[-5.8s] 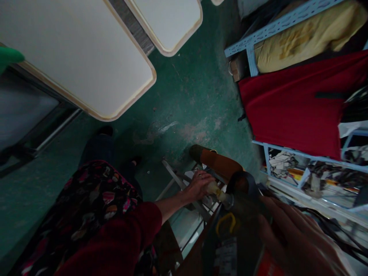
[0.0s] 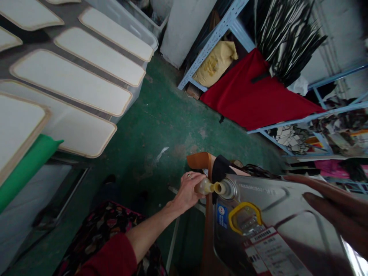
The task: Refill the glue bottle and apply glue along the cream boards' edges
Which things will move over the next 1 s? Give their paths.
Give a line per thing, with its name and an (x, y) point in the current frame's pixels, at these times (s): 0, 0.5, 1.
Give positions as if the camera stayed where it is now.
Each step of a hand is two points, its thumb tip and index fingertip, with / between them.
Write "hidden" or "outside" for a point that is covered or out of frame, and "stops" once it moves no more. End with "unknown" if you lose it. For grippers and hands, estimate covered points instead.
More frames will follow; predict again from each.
translucent glue squeeze bottle: (202, 186) (201, 201) (177, 178)
large metal glue can: hidden (301, 244) outside
left hand: (207, 200)/(208, 179) (209, 222)/(210, 192) (184, 192)/(181, 162)

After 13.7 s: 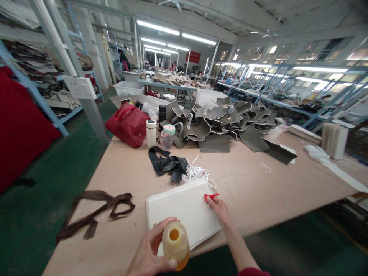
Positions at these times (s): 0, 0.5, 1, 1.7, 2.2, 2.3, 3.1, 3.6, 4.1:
translucent glue squeeze bottle: (175, 246) (177, 242) (185, 245) (172, 239) (177, 235) (185, 232) outside outside outside
red nozzle cap: (210, 197) (228, 198) (219, 195) (210, 198) (230, 201) (227, 205) outside outside outside
left hand: (173, 267)/(174, 223) (175, 256)/(175, 220) (183, 260)/(183, 220) (169, 250)/(173, 218) (179, 251)/(179, 215) (191, 254)/(188, 215) outside/(355, 266) outside outside
right hand: (207, 196)/(207, 201) (231, 196)/(226, 197) (221, 194)/(219, 199) (205, 199)/(209, 203) (233, 201)/(223, 204) (228, 209)/(219, 205) outside outside outside

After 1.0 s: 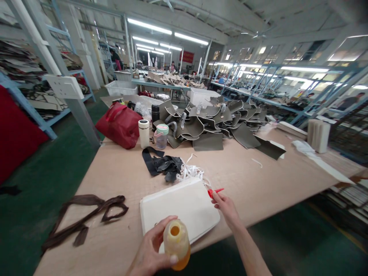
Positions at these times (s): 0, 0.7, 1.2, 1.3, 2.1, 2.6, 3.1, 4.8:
translucent glue squeeze bottle: (177, 245) (165, 240) (169, 235) (177, 232) (317, 264) outside outside hidden
red nozzle cap: (213, 192) (205, 196) (224, 198) (220, 201) (335, 251) outside outside hidden
left hand: (174, 260)/(176, 220) (160, 251)/(166, 218) (170, 251)/(172, 215) (182, 253)/(180, 214) outside/(335, 251) outside outside unknown
right hand: (214, 191)/(213, 196) (200, 197)/(203, 201) (224, 197)/(215, 201) (219, 206)/(211, 202) (350, 269)/outside outside outside unknown

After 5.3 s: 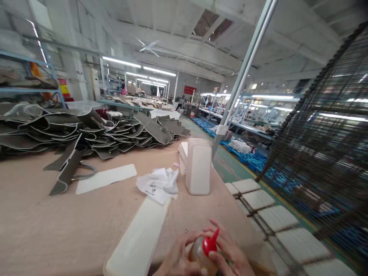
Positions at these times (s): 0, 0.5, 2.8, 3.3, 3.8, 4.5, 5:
translucent glue squeeze bottle: (202, 256) (224, 233) (203, 204) stops
red nozzle cap: (210, 244) (236, 225) (206, 196) stops
crumpled white cloth: (158, 185) (158, 185) (158, 185) (165, 186) (178, 176) (168, 173) (130, 152)
left hand: outside/(214, 237) (243, 243)/(230, 222) (170, 195)/(163, 188) (150, 176)/(150, 177) (176, 174)/(175, 169) (158, 158)/(159, 160) (138, 153)/(136, 155)

